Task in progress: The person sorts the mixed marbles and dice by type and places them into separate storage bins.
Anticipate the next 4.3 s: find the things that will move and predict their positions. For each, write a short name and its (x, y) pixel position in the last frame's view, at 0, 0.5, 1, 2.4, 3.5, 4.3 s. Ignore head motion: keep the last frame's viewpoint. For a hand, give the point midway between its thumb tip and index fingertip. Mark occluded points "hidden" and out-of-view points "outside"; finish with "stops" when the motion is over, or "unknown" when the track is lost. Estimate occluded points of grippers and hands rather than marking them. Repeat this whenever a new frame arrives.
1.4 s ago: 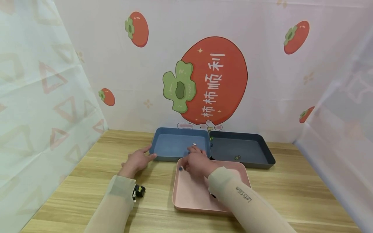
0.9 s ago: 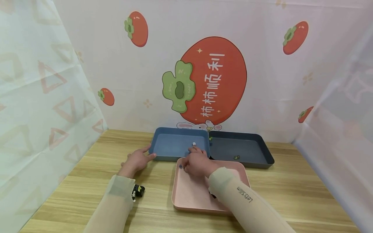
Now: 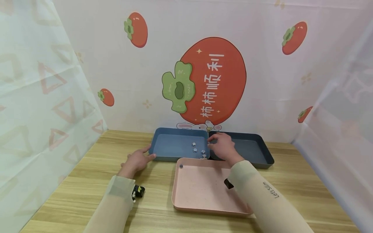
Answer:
small dark green marble: (209, 142) (222, 140) hidden hidden hidden hidden
blue marble: (181, 166) (181, 166) (181, 166) (181, 166) hidden (188, 157)
right hand: (208, 144) (222, 142) (221, 141) (191, 161) (178, 174) (188, 160)

